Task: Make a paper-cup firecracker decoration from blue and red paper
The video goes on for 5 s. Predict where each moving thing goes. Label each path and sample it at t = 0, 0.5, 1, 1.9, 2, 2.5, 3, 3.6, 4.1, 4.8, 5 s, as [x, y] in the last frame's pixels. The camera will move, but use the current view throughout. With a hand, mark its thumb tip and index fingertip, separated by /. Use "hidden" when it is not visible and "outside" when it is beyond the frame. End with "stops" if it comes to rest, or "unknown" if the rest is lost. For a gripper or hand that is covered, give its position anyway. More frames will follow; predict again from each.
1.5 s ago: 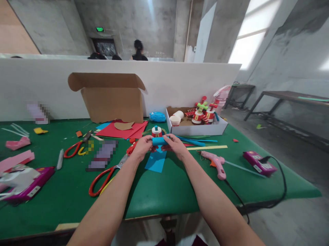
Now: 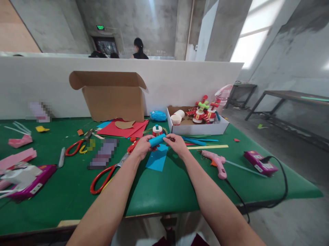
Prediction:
blue paper tube: [157, 140] [158, 143] [158, 140] [160, 143] [160, 140] [143, 122] [141, 127] stops
pink hot glue gun: [216, 161] [216, 161] [216, 161] [214, 160] [214, 156] [177, 117] [172, 116] stops
left hand: [160, 142]/[157, 140] [157, 145]/[157, 142] [156, 143]/[156, 141] [157, 144]/[159, 142] [157, 143]/[158, 140] [144, 124]/[142, 123] [141, 130]/[140, 127] stops
right hand: [162, 138]/[164, 140] [162, 140]/[165, 143] [167, 134]/[168, 139] [217, 168]/[221, 172] [216, 162]/[220, 168] [178, 118]/[179, 124] [170, 121]/[172, 125] stops

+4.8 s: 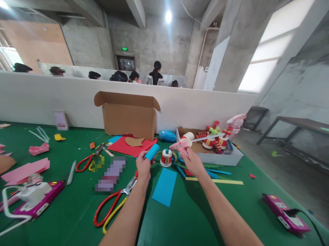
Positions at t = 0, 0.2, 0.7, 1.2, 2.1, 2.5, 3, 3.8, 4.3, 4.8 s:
pink hot glue gun: [182, 147] [182, 147] [182, 147] [182, 147] [182, 146] [181, 146] [187, 153] [229, 183] [220, 191] [223, 196]
right hand: [181, 152]/[182, 153] [182, 152]/[182, 153] [182, 152]/[182, 152] [182, 152]/[182, 151] [182, 151]/[182, 151] [182, 152]/[182, 152] [186, 153]/[185, 157] [228, 183]/[230, 195] [224, 196]/[226, 205] [186, 172]/[184, 173]

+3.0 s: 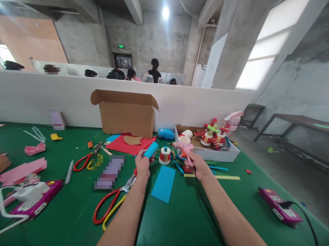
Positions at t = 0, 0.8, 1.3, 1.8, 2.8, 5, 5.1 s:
blue paper tube: [151, 150] [151, 151] [151, 151] [152, 151] [150, 148] [165, 143] [165, 143]
pink hot glue gun: [186, 150] [226, 179] [218, 187] [220, 190] stops
left hand: [151, 153]/[150, 151] [152, 153]/[150, 152] [151, 155]/[150, 151] [151, 155]/[151, 152] [151, 152]/[149, 150] [161, 146]/[157, 146] [161, 145]/[157, 146]
right hand: [184, 150]/[183, 154] [225, 178]/[227, 190] [222, 191]/[224, 199] [185, 169]/[183, 170] [161, 156]/[166, 146] [171, 144]/[170, 145] [171, 144]/[171, 145]

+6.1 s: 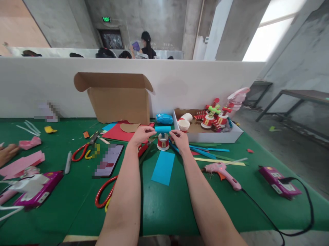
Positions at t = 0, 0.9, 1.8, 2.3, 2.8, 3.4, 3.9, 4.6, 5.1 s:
left hand: [158, 132]/[156, 133] [157, 133]/[156, 131] [157, 130]/[157, 126] [160, 131]/[161, 126] [160, 132]/[161, 129] [160, 130]/[161, 128] [160, 131]/[161, 129] [160, 131]/[161, 129] [156, 126]/[158, 123]
right hand: [169, 132]/[169, 132] [168, 133]/[169, 133] [171, 130]/[173, 131] [173, 129]/[171, 128] [170, 132]/[167, 129] [170, 131]/[167, 129] [171, 132]/[167, 129] [171, 132]/[167, 129] [177, 128]/[176, 124]

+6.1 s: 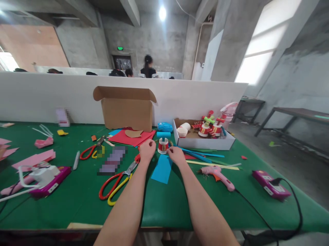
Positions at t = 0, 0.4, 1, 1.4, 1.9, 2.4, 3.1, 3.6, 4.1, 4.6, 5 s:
left hand: [153, 142]/[155, 144] [159, 142]/[159, 142] [159, 147]/[164, 142] [160, 147]/[165, 142] [161, 145]/[165, 141] [159, 141]/[162, 142] [169, 152]/[170, 156] [175, 170]/[175, 177] [187, 176]/[186, 183] [159, 130]/[159, 126] [161, 137]/[164, 133]
right hand: [166, 148]/[167, 153] [169, 147]/[167, 149] [169, 146]/[167, 148] [168, 146]/[166, 148] [169, 146]/[166, 148] [165, 148]/[162, 146] [166, 153]/[161, 144] [166, 149]/[162, 144] [172, 144]/[168, 145] [170, 146]/[167, 144] [165, 150]/[163, 142]

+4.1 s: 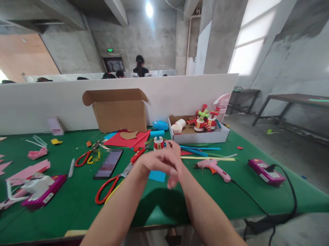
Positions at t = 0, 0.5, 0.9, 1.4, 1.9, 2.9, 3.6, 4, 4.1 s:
left hand: [176, 172]/[178, 179] [152, 128]/[152, 124] [155, 135]/[159, 131] [155, 135]/[158, 132] [148, 125]/[151, 123] [148, 144]/[151, 143] stops
right hand: [166, 142]/[163, 143] [166, 143]/[162, 142] [161, 148]/[158, 140] [161, 148]/[158, 141] [161, 147]/[159, 141] [169, 136]/[166, 134] [157, 131]/[155, 131] stops

